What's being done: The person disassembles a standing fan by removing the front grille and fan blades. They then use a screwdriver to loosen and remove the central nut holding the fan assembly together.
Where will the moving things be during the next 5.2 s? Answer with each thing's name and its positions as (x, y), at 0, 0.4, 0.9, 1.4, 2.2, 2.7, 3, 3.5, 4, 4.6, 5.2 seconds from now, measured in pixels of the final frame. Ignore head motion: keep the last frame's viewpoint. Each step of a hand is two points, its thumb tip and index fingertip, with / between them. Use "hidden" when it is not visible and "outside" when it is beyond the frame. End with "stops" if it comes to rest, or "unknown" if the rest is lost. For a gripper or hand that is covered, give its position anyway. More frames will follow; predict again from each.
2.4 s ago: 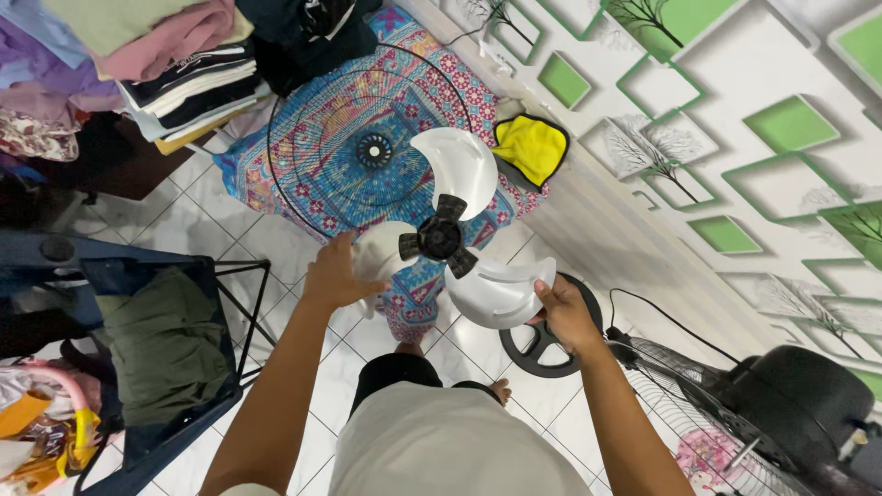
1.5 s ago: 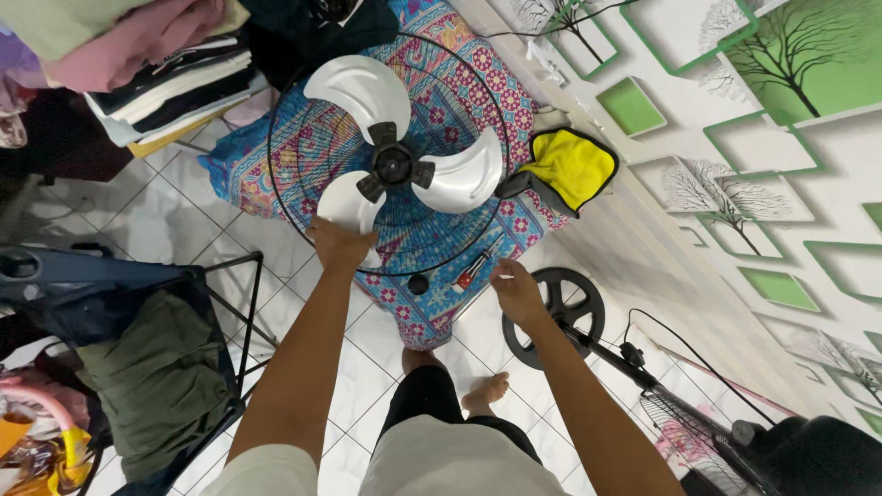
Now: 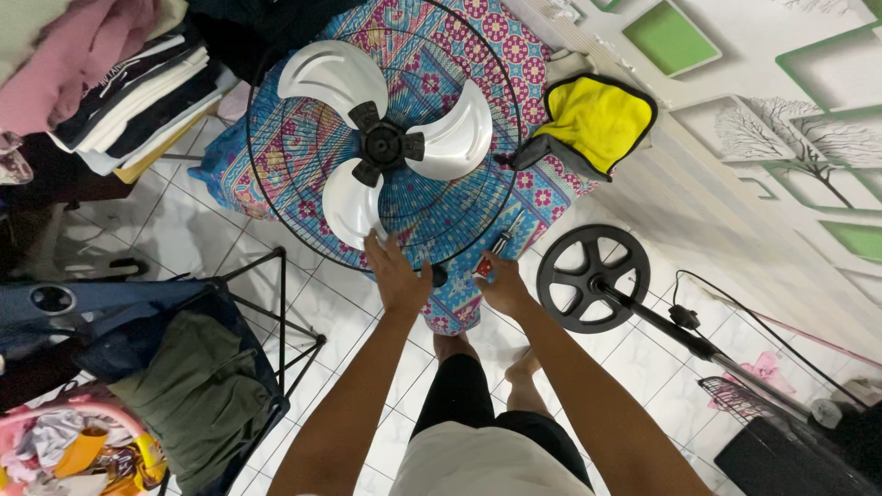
red-handled screwdriver and small wrench: (495, 252) (498, 250) (546, 349) outside outside outside outside outside outside outside outside
black standing fan with rear grille: (820, 448) (820, 448) (820, 448) (820, 448) (820, 448) (820, 448) (820, 448) (820, 448) (868, 433) stops
left hand: (426, 261)/(392, 233) (445, 270)/(435, 246) (555, 323)/(553, 309) outside outside outside outside outside outside outside outside
right hand: (478, 281)/(485, 253) (481, 270)/(487, 257) (540, 375)/(552, 363) outside outside outside outside outside outside outside outside

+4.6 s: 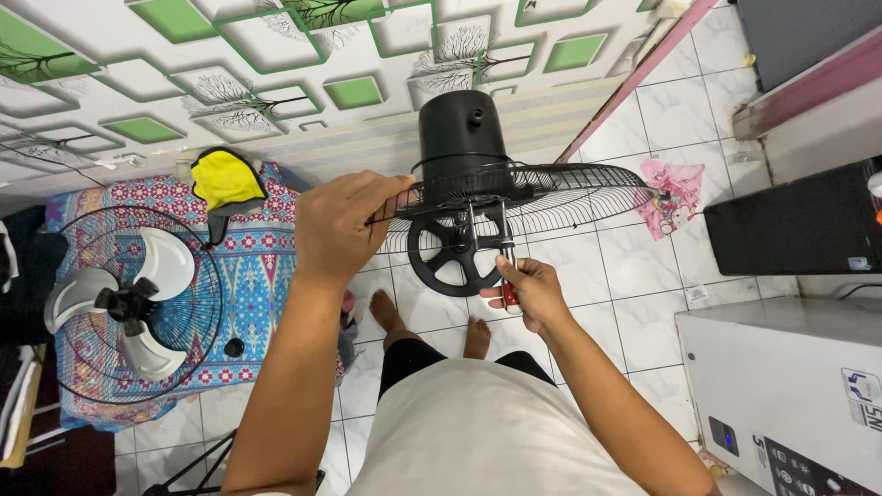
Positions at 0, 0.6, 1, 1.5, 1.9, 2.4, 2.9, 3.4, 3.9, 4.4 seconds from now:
right hand: (503, 256)/(502, 274) (499, 265)/(495, 269) (496, 254)/(499, 275) (512, 264)/(495, 268) (503, 264)/(500, 279) (514, 264)/(489, 265) (501, 266)/(507, 266) (524, 256)/(493, 259) (514, 261)/(494, 256) (499, 267)/(503, 266)

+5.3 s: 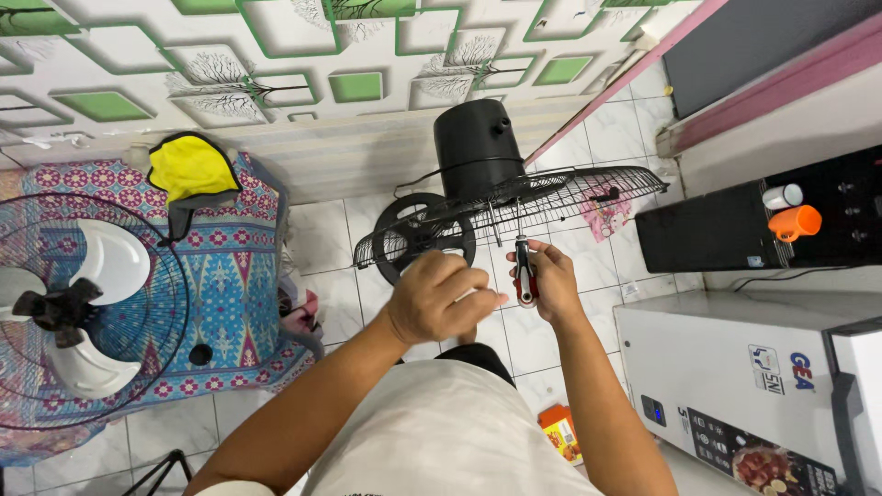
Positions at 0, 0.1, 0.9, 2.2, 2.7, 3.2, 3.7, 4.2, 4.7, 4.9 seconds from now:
red-handled screwdriver and small wrench: (522, 259) (522, 257) (528, 261) (524, 252) (528, 262) (538, 268) (543, 272) (558, 274) (555, 275) (518, 291)
left hand: (502, 294)/(495, 288) (518, 299)/(503, 294) (524, 239)/(526, 244) (501, 218)/(503, 215) (493, 194)/(496, 192) (500, 204)/(514, 203) (518, 214)/(531, 222) (542, 216)/(540, 218) (534, 241)/(527, 232) (498, 273)/(491, 263)
right hand: (532, 251)/(524, 243) (532, 251)/(525, 244) (525, 262)/(526, 242) (546, 277)/(534, 278) (537, 284)/(531, 276) (542, 292)/(543, 279) (546, 305)/(551, 291) (560, 313)/(565, 295) (561, 315)/(555, 283) (531, 333)/(517, 303)

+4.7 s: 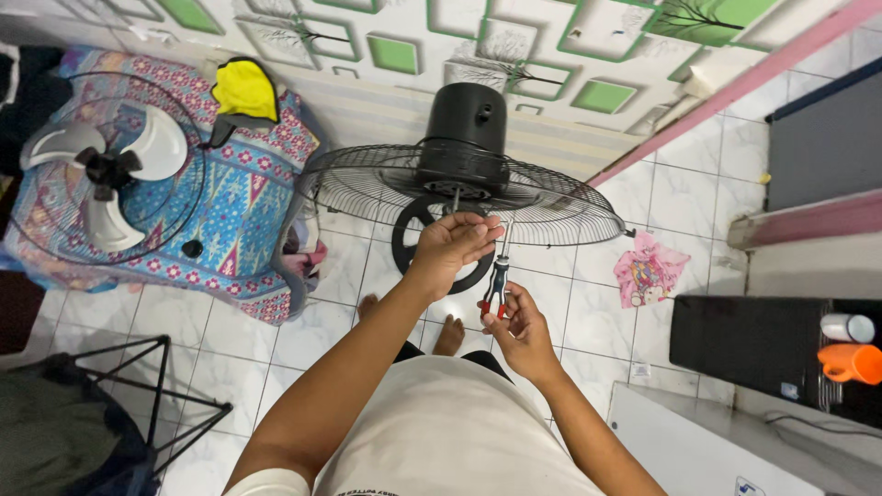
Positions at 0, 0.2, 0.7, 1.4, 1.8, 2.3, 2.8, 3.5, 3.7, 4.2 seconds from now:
red-handled screwdriver and small wrench: (498, 276) (456, 277) (330, 285) (190, 245) (202, 237) (207, 231) (233, 235) (358, 277) (382, 275) (407, 255)
black standing fan with rear grille: (462, 157) (462, 157) (462, 157) (462, 157) (462, 157) (462, 157) (462, 157) (462, 157) (462, 157) (443, 152)
left hand: (481, 229)/(481, 221) (433, 245)/(433, 236) (267, 278)/(268, 272) (129, 259)/(125, 255) (149, 236)/(147, 233) (180, 230)/(183, 230) (199, 229)/(195, 222) (262, 204)/(250, 184) (275, 184)/(244, 139) (341, 155)/(340, 123)
right hand: (488, 316)/(496, 284) (452, 322)/(452, 289) (332, 320)/(325, 305) (180, 273)/(199, 267) (191, 258)/(206, 253) (196, 251)/(212, 250) (222, 253)/(235, 254) (339, 296)/(343, 293) (376, 288)/(372, 283) (410, 259)/(401, 270)

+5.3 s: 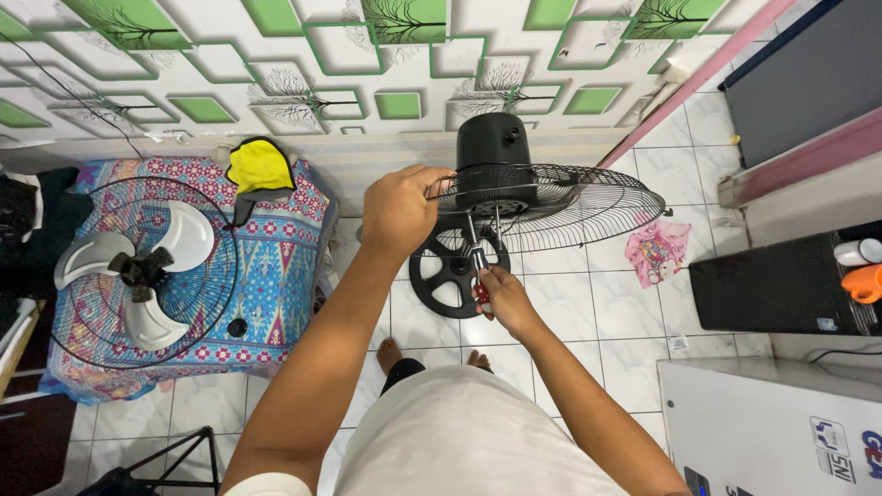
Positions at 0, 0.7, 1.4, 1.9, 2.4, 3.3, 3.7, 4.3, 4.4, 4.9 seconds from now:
right hand: (483, 270)/(473, 279) (479, 269)/(472, 285) (480, 269)/(472, 284) (478, 269)/(469, 281) (463, 269)/(470, 272) (482, 260)/(463, 271) (471, 264)/(481, 272) (479, 262)/(471, 277) (470, 264)/(474, 276) (471, 254)/(465, 267)

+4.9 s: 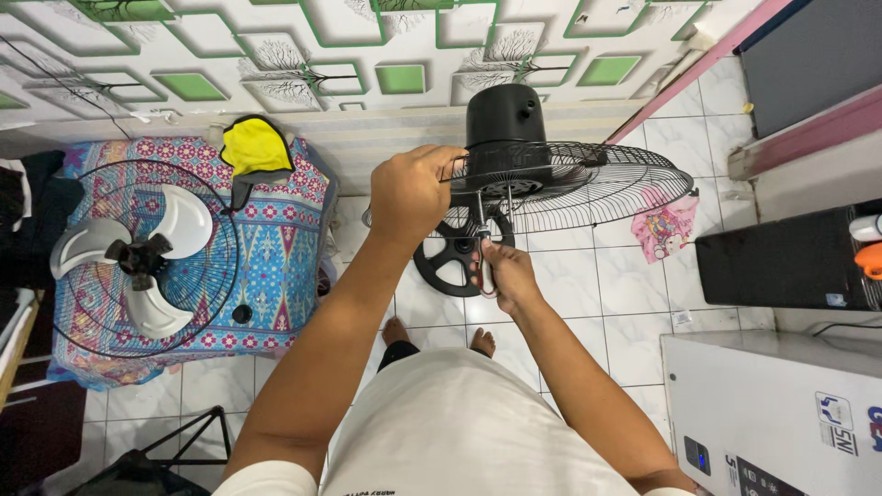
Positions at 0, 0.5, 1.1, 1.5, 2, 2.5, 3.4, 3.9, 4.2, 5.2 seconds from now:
left hand: (459, 157)/(464, 151) (466, 160)/(469, 151) (462, 159)/(467, 150) (460, 157)/(466, 150) (460, 156)/(465, 148) (473, 181)/(431, 117) (483, 222)/(484, 230) (478, 220)/(489, 226) (480, 219)/(481, 225) (478, 208)/(486, 213)
right hand: (483, 238)/(476, 251) (493, 237)/(473, 244) (493, 233)/(475, 242) (481, 239)/(479, 250) (486, 235)/(469, 242) (473, 239)/(484, 241) (480, 242)/(482, 241) (482, 272)/(474, 268) (476, 270)/(471, 270) (478, 271)/(464, 268)

